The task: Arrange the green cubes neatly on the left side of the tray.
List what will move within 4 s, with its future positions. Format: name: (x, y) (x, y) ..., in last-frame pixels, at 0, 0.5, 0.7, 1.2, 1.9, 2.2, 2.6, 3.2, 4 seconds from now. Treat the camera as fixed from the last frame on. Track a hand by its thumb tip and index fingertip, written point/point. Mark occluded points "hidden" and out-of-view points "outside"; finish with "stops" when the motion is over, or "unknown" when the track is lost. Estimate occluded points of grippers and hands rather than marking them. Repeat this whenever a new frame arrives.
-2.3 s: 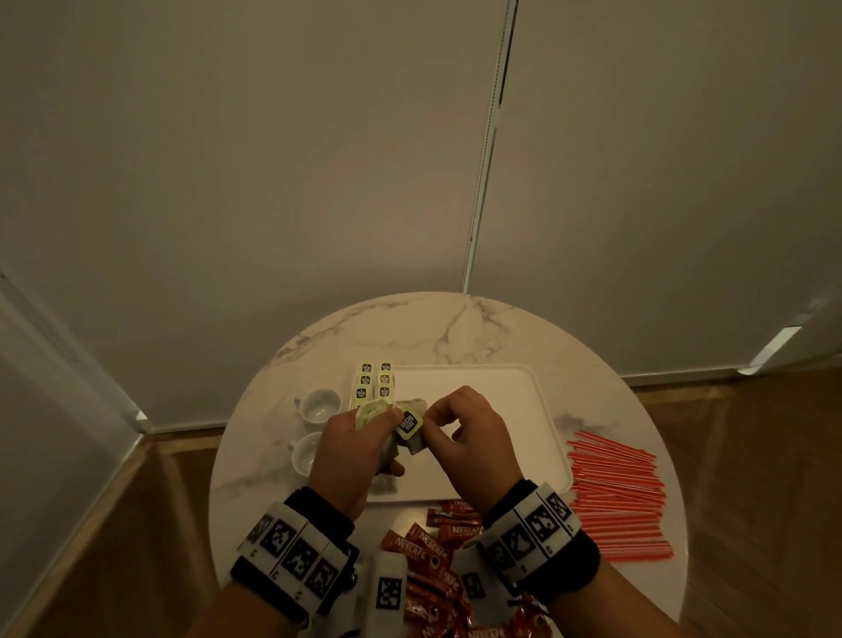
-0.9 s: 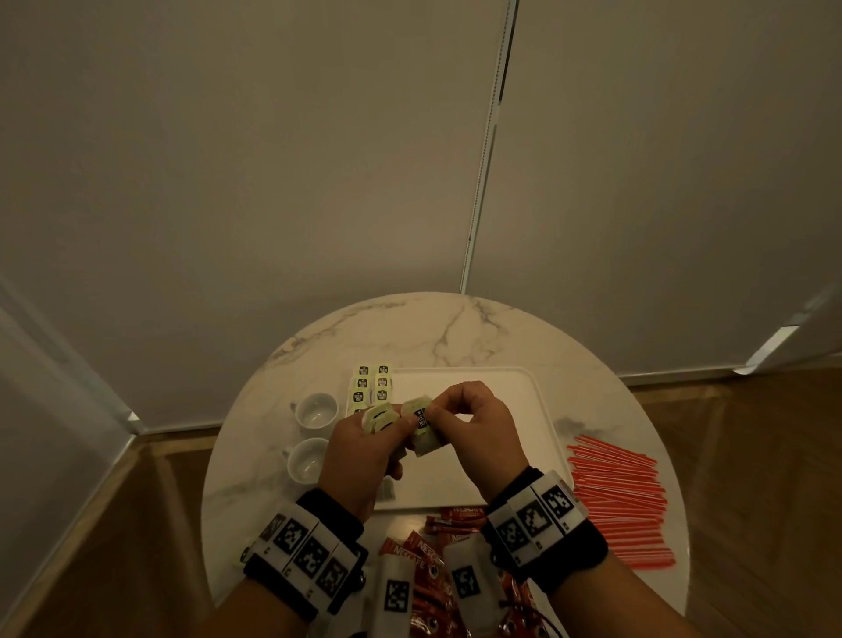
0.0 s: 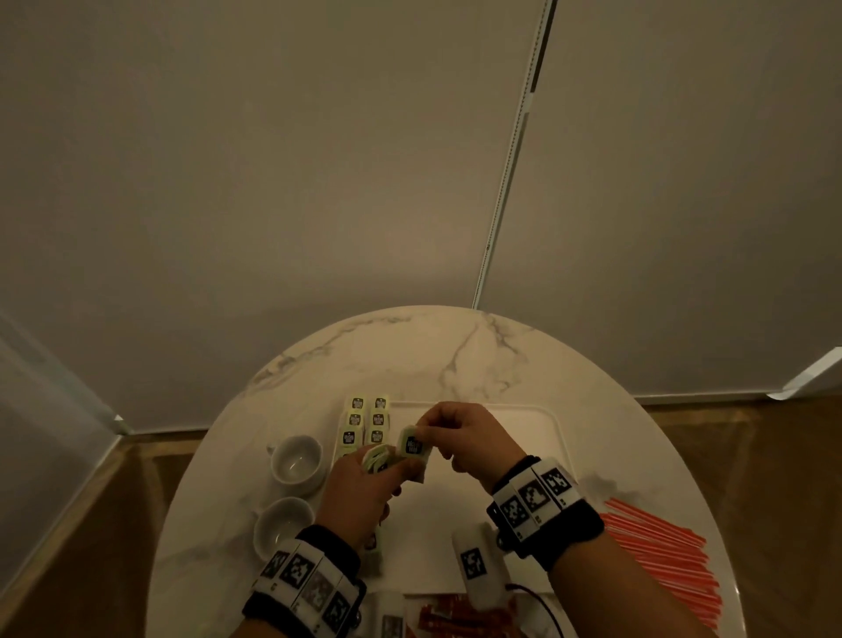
green tea bag packet: (413, 447) (407, 422) (404, 415) (402, 411) (397, 399) stops
green tea bag packet: hidden hidden hidden hidden (367, 454) (377, 439) (404, 440) (401, 423) (399, 415)
green tea bag packet: (378, 458) (358, 491) (344, 495) (349, 490) (337, 460) (339, 455) (296, 457) (307, 460) (357, 452)
left hand: (416, 463)/(414, 464) (392, 494)/(387, 474) (387, 507)/(380, 489) (388, 500)/(383, 488) (354, 473)/(372, 443) (356, 458)/(368, 438) (314, 471)/(325, 427) (318, 479)/(327, 430) (362, 460)/(356, 445)
right hand: (415, 431)/(419, 436) (411, 407)/(409, 412) (409, 400)/(409, 405) (403, 396)/(404, 399) (389, 385)/(385, 392) (382, 433)/(386, 429) (406, 436)/(411, 433) (402, 418)/(408, 414) (371, 445)/(379, 445)

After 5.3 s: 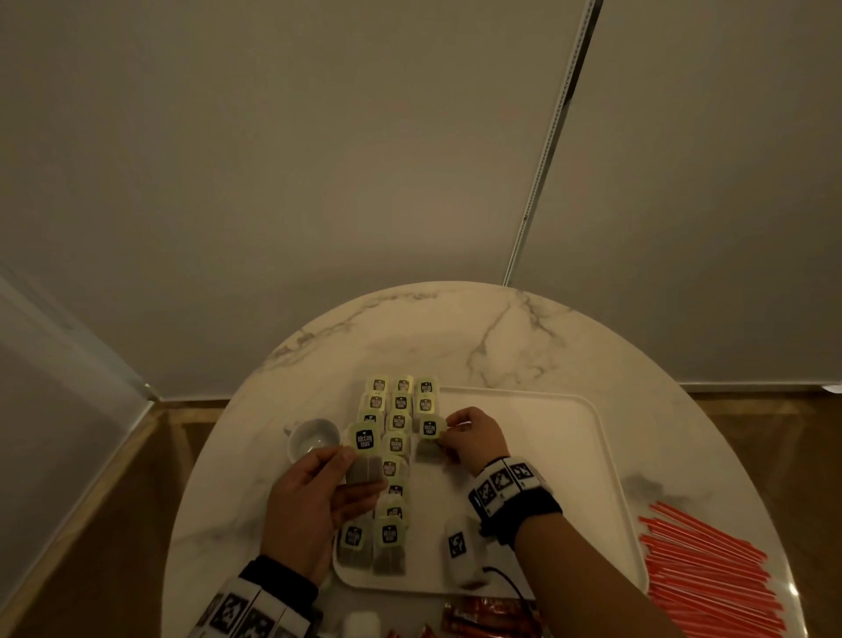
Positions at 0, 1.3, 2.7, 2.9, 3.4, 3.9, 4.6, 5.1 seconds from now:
green tea bag packet: (364, 443) (396, 455) (425, 442) stops
green tea bag packet: hidden hidden outside outside (327, 593) (394, 531) (428, 469) (424, 468)
green tea bag packet: hidden hidden hidden (212, 637) (207, 631) (203, 625) (334, 563) (398, 522)
left hand: (349, 451)/(357, 451) (375, 468)/(388, 463) (220, 635)/(217, 602) outside/(229, 577) outside/(221, 634) (215, 621)/(200, 627) (350, 572)/(344, 539) (393, 526)/(397, 501)
right hand: (441, 441)/(449, 430) (400, 472)/(401, 471) (355, 511)/(361, 512) (300, 615)/(309, 605) outside/(263, 637) (388, 542)/(386, 530) (435, 467)/(442, 456) (439, 460)/(439, 460)

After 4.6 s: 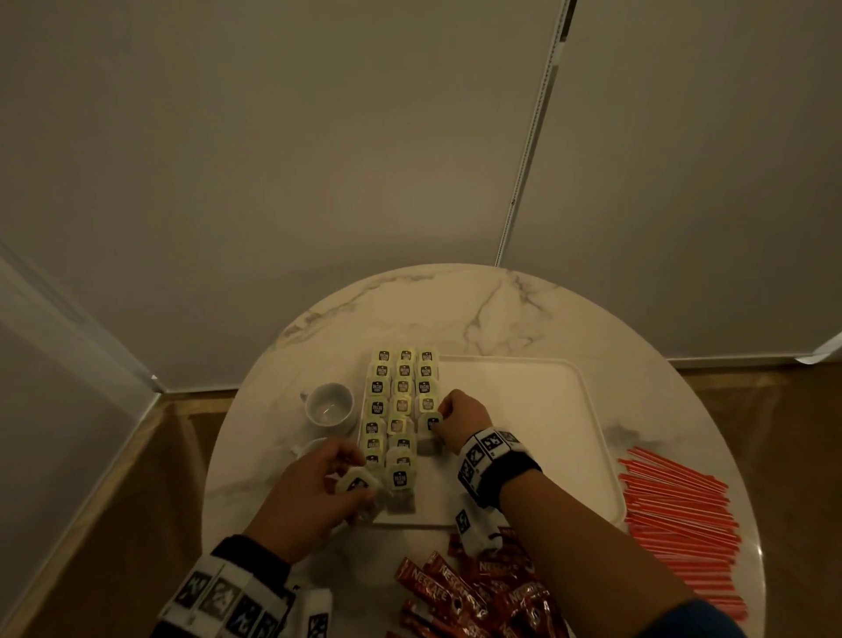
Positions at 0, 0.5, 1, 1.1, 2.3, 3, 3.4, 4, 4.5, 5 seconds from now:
green tea bag packet: (358, 487) (410, 458) (439, 440) (436, 445) (426, 448) stops
green tea bag packet: (335, 519) (335, 519) (335, 519) (335, 519) (335, 519) (335, 519) (335, 519) hidden hidden (391, 524)
green tea bag packet: outside outside outside outside outside outside outside outside (320, 608) (351, 586)
left hand: (371, 495)/(365, 468) (405, 463)/(408, 441) (404, 440)/(406, 422) (397, 451)/(402, 442) (418, 526)/(430, 491) (411, 530)/(424, 494) (308, 586)/(287, 575) outside/(311, 558) (334, 630)/(330, 574) (376, 599)/(361, 573)
right hand: (438, 423)/(444, 413) (442, 414)/(442, 413) (451, 453)/(450, 452) (445, 459)/(445, 458) (416, 465)/(421, 420) (421, 475)/(432, 421) (354, 515)/(347, 502) (350, 573)/(345, 556) (362, 560)/(367, 547) (382, 541)/(385, 525)

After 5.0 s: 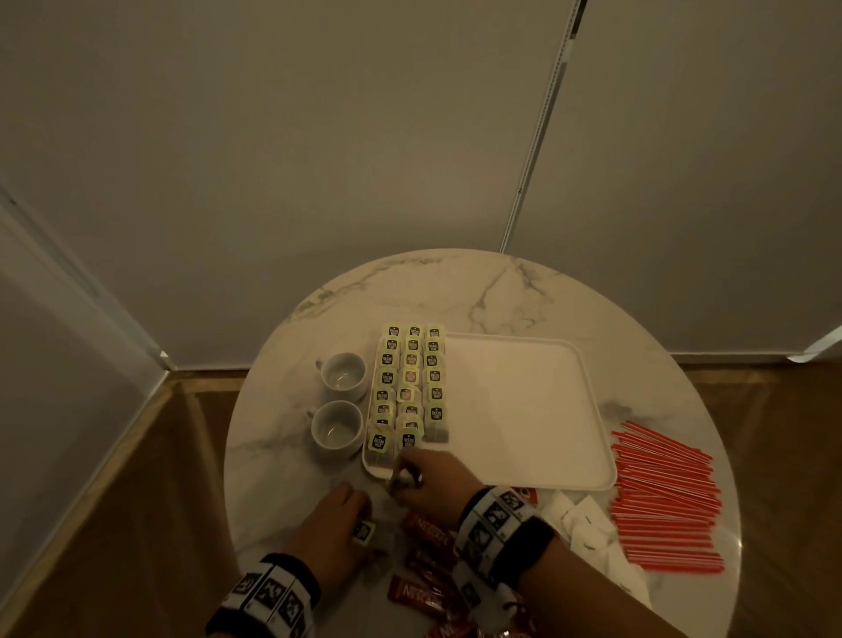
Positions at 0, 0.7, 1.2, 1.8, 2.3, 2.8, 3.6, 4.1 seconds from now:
green tea bag packet: (400, 479) (441, 444) (435, 441) (435, 438) (439, 432) (437, 427) stops
left hand: (386, 541)/(373, 518) (429, 492)/(444, 450) (440, 501)/(453, 454) (439, 498)/(452, 452) (431, 485)/(442, 436) (430, 491)/(440, 446) (361, 566)/(340, 535) (397, 545)/(379, 517)
right hand: (393, 489)/(396, 476) (445, 446)/(439, 418) (445, 435)/(438, 425) (440, 427)/(438, 418) (445, 429)/(441, 415) (443, 418)/(442, 411) (380, 544)/(384, 503) (372, 521)/(391, 501)

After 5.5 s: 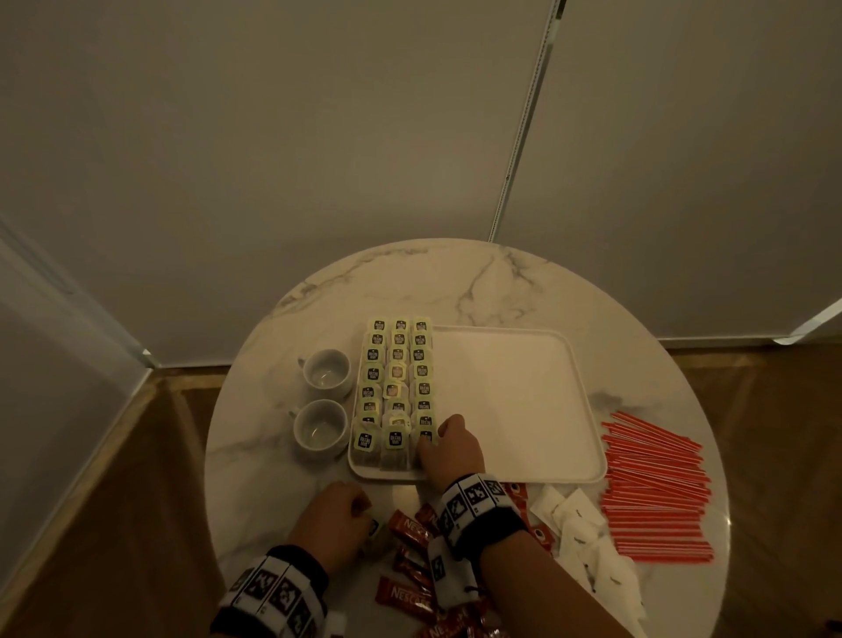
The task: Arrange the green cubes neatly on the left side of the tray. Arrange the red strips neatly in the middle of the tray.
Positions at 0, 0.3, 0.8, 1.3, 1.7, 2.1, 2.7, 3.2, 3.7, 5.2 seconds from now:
green tea bag packet: (374, 531) (380, 494) (370, 461) (377, 449) stops
red Nescafe sachet: (477, 507) (477, 507) (477, 507) (477, 507) (477, 507) (477, 507) (485, 542) (530, 534) (599, 453) (488, 467)
left hand: (367, 510)/(373, 506) (376, 473)/(375, 476) (360, 449)/(366, 440) (370, 482)/(386, 457) (377, 491)/(387, 464) (385, 491)/(395, 458) (422, 537)/(428, 522) (469, 458)/(475, 476) (512, 446)/(497, 429) (464, 488)/(469, 471)
right hand: (421, 435)/(441, 433) (423, 427)/(442, 420) (371, 450)/(374, 454) (386, 443)/(387, 449) (394, 438)/(398, 438) (443, 457)/(441, 449) (471, 534)/(471, 508) (463, 511)/(465, 481) (508, 444)/(505, 450) (490, 459)/(477, 456)

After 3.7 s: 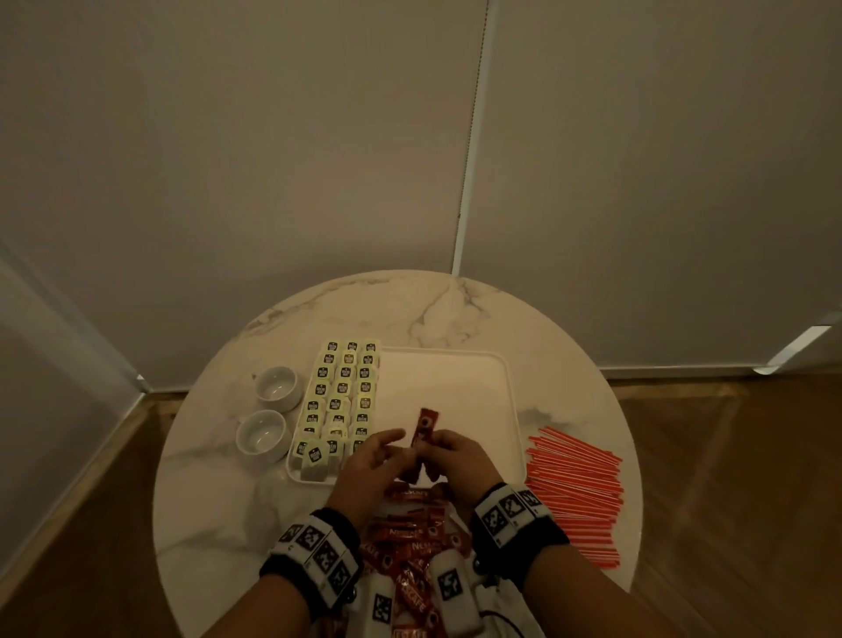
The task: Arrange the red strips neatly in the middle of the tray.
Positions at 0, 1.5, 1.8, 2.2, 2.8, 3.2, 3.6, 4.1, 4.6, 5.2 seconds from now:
red Nescafe sachet: (424, 431) (392, 470) (393, 471) (392, 472) (397, 472) stops
red Nescafe sachet: (414, 493) (414, 493) (414, 493) (414, 493) (405, 494) (406, 496) (419, 478) (409, 466) (406, 431) (391, 458)
red Nescafe sachet: hidden (406, 517) (406, 517) (406, 517) hidden hidden hidden (417, 494) stops
left hand: (412, 446)/(407, 433) (381, 489)/(392, 476) (386, 506)/(391, 468) (389, 506)/(394, 470) (394, 502)/(401, 498) (400, 520)/(406, 504) (412, 482)/(418, 499) (394, 461)/(405, 472) (373, 448)/(378, 451) (398, 508)/(409, 475)
right hand: (414, 446)/(412, 452) (415, 466)/(406, 464) (414, 468)/(407, 466) (410, 467)/(406, 462) (414, 511)/(409, 506) (416, 510)/(419, 508) (410, 485)/(408, 472) (418, 453)/(411, 452) (428, 433)/(419, 432) (404, 451)/(399, 452)

